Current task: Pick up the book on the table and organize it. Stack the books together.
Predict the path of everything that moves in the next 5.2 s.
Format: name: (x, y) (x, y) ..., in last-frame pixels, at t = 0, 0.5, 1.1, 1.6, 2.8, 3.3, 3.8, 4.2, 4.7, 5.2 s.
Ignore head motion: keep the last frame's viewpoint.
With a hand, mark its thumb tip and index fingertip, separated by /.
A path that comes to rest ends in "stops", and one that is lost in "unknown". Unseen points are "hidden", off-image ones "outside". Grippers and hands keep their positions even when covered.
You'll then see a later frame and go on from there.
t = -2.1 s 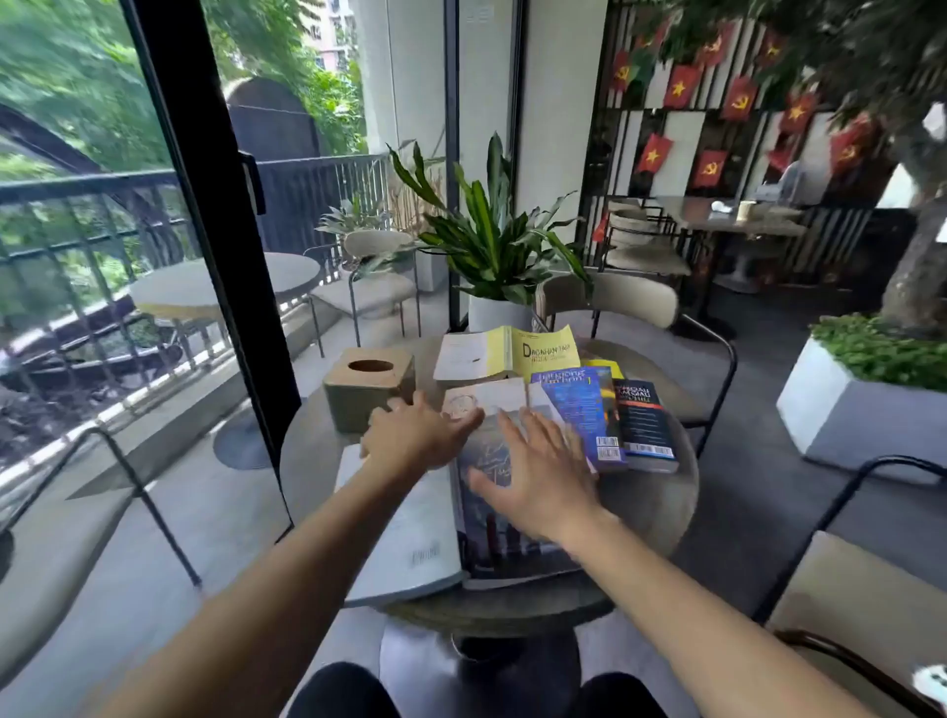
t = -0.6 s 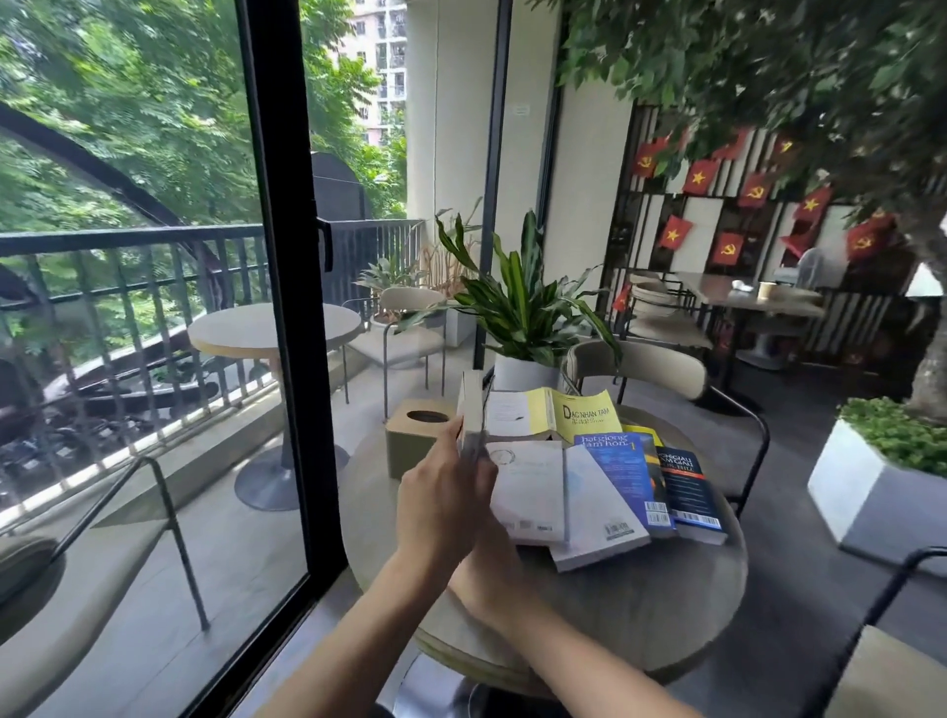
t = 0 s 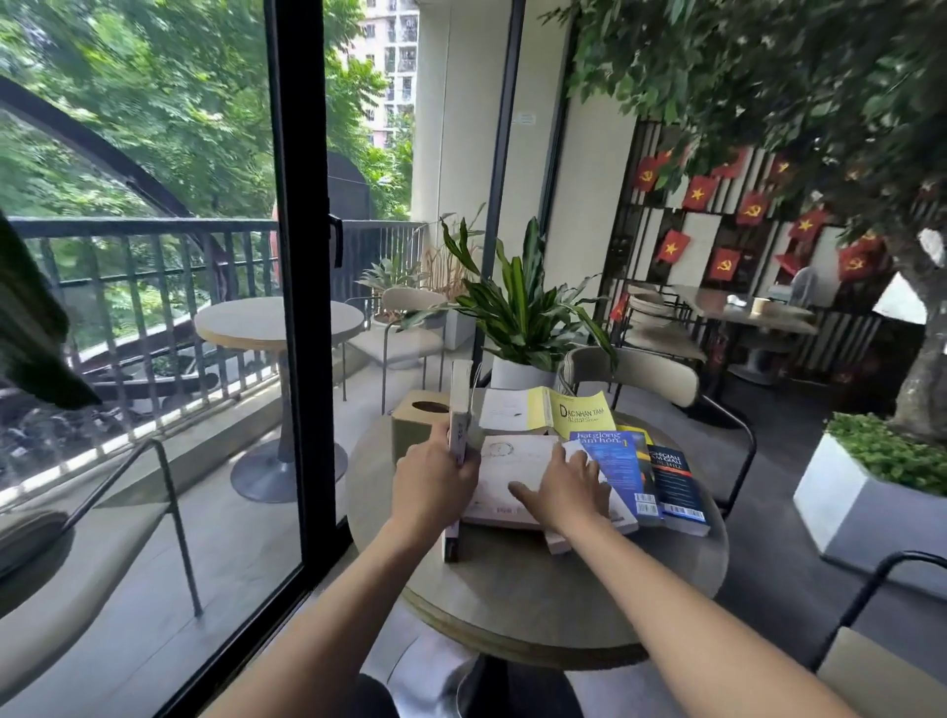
gray and white paperback: (457, 444) (465, 430) (472, 419) (494, 417) (506, 439) (501, 438) (503, 429) (501, 419) (502, 420) (499, 437)
pinkish white book with round emblem: (507, 477) (510, 467) (524, 399) (509, 418) (523, 434) (518, 431) (522, 421) (518, 412) (520, 413) (515, 430)
white book with pale blue circle: (610, 506) (610, 506) (610, 506) (610, 506) (571, 481) (551, 463) (543, 423) (533, 406) (533, 408) (528, 425)
left hand: (469, 439)/(457, 428) (472, 442)/(465, 438) (481, 434)/(474, 449) (546, 435)/(509, 408) (521, 492)/(500, 445) (519, 484)/(500, 451) (539, 438)/(512, 404) (542, 431)/(512, 396) (536, 434)/(514, 397) (529, 472)/(501, 430)
right hand: (510, 481)/(561, 447) (495, 511)/(548, 483) (532, 445)/(530, 440) (469, 529)/(480, 452) (577, 486)/(621, 466) (564, 455)/(574, 462) (517, 486)/(528, 436) (473, 502)/(499, 444) (482, 494)/(498, 454) (560, 525)/(540, 486)

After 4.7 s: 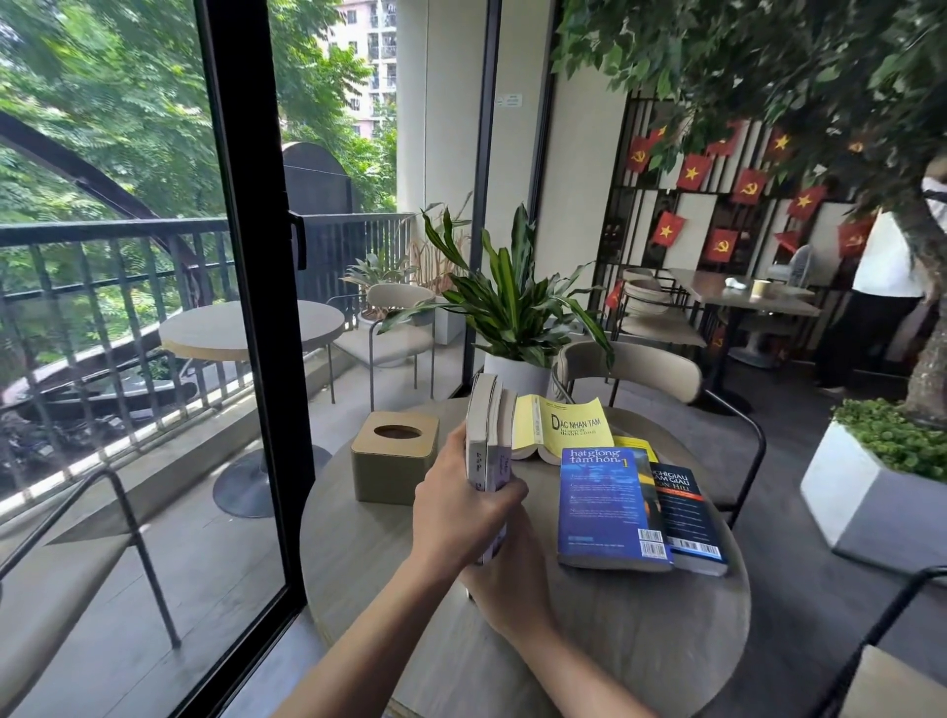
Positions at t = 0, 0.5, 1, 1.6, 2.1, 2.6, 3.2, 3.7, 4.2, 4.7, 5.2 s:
gray and white paperback: (476, 456) (473, 475) (472, 478) (483, 467) (470, 454) (483, 445) (483, 451) stops
pinkish white book with round emblem: (493, 456) (488, 475) (487, 479) (500, 470) (486, 457) (498, 448) (497, 453) (497, 460) (490, 461) (495, 462) (499, 458)
white book with pale blue circle: (505, 459) (500, 480) (508, 483) (522, 472) (501, 457) (513, 447) (516, 453) (520, 461) (520, 464) (519, 466) (524, 456)
blue paperback: (610, 505) (610, 505) (611, 505) (561, 456) (519, 454) (527, 441) (534, 449) (540, 458) (545, 462) (541, 465) (549, 451)
black paperback with red stripe: (687, 515) (687, 515) (687, 515) (687, 515) (687, 515) (687, 515) (687, 515) (687, 515) (681, 506) (661, 474) (575, 458)
left hand: (516, 477)/(490, 428) (510, 519)/(477, 465) (510, 533)/(475, 477) (549, 541)/(474, 458) (540, 475)/(470, 396) (535, 470)/(481, 404) (538, 464)/(484, 411) (534, 498)/(481, 447) (520, 513)/(474, 481) (528, 511)/(479, 477) (552, 492)/(496, 446)
right hand: (455, 545)/(475, 494) (551, 576)/(526, 528) (583, 528)/(660, 500) (542, 509)/(551, 487) (452, 573)/(489, 475) (453, 556)/(492, 461) (477, 565)/(495, 480) (516, 560)/(522, 496) (637, 513)/(715, 524) (652, 482)/(679, 492) (544, 504)/(558, 471)

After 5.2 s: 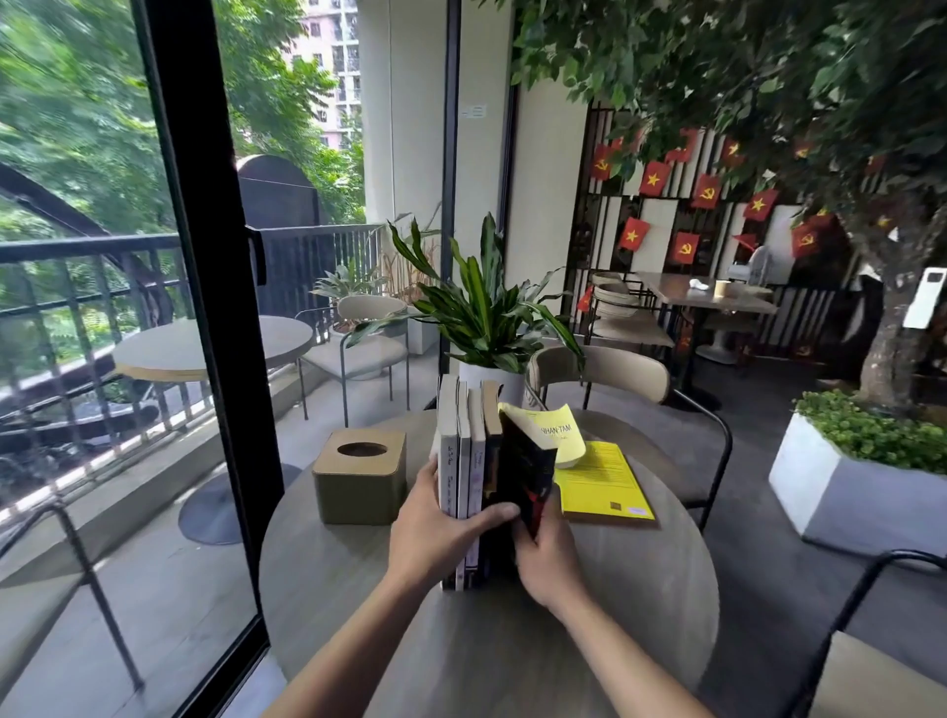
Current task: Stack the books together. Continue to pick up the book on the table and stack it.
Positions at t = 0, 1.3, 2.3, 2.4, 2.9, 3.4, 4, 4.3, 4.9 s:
gray and white paperback: (447, 471) (446, 455) (442, 466) (442, 465) (440, 464) (441, 463) (443, 458) (441, 459) (428, 457)
pinkish white book with round emblem: (463, 472) (460, 456) (458, 467) (457, 466) (455, 465) (456, 465) (458, 459) (455, 461) (441, 458)
white book with pale blue circle: (476, 474) (473, 460) (470, 469) (470, 469) (467, 468) (469, 468) (470, 462) (468, 463) (454, 461)
blue paperback: (491, 471) (486, 458) (484, 467) (484, 466) (482, 466) (484, 466) (484, 460) (481, 460) (466, 458)
black paperback with red stripe: (527, 474) (501, 480) (503, 474) (503, 472) (505, 471) (504, 475) (505, 475) (500, 474) (486, 477)
pale yellow and white paperback: (555, 434) (555, 434) (532, 418) (533, 419) (534, 420) (559, 391) (538, 462) (521, 453) (510, 451)
left hand: (516, 505)/(461, 460) (523, 498)/(447, 445) (513, 542)/(444, 464) (515, 542)/(444, 463) (516, 543)/(446, 461) (515, 543)/(449, 466) (515, 498)/(460, 429) (511, 493)/(443, 416) (497, 505)/(436, 432)
right hand: (513, 516)/(526, 481) (450, 566)/(470, 487) (511, 438)/(537, 415) (516, 444)/(540, 415) (517, 443)/(532, 440) (553, 426)/(565, 429) (510, 547)/(512, 507) (457, 562)/(476, 476) (438, 545)/(471, 465)

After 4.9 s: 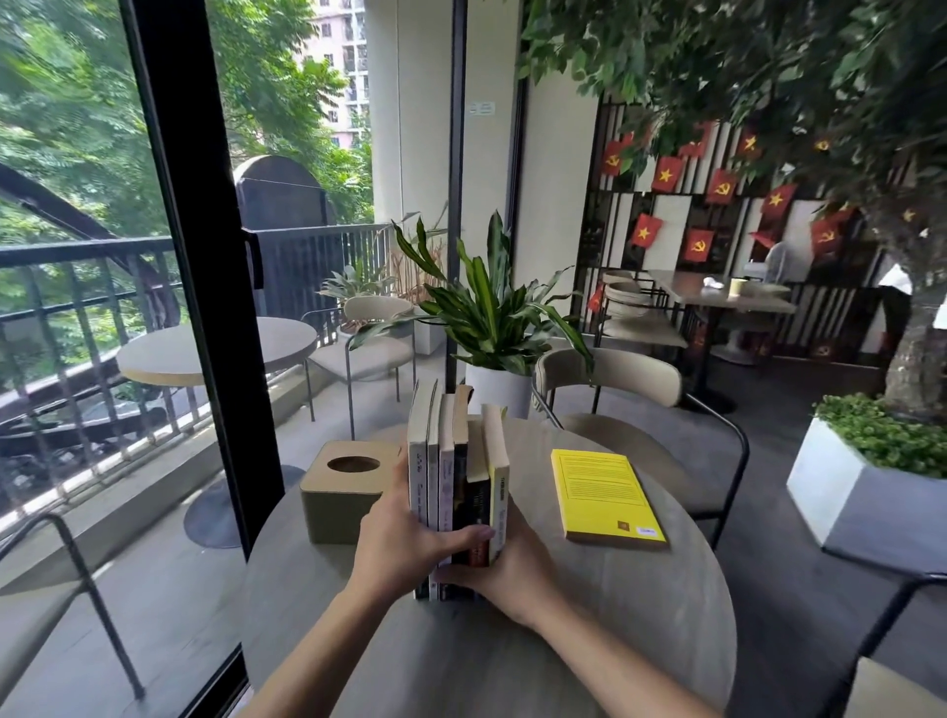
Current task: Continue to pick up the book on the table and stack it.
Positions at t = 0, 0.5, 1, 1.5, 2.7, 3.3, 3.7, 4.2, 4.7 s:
bright yellow book: (605, 496) (605, 496) (605, 496) (593, 491) (547, 461) (507, 483) stops
left hand: (492, 533)/(429, 449) (487, 529)/(431, 458) (482, 528)/(428, 462) (483, 558)/(421, 489) (483, 554)/(418, 479) (493, 535)/(429, 462) (488, 540)/(430, 472) (464, 539)/(402, 437) (468, 562)/(417, 485)
right hand: (429, 573)/(466, 484) (426, 566)/(463, 483) (437, 582)/(461, 483) (597, 491)/(631, 459) (538, 513)/(543, 492) (444, 597)/(469, 482) (440, 599)/(473, 484) (441, 597)/(477, 489) (445, 596)/(481, 495)

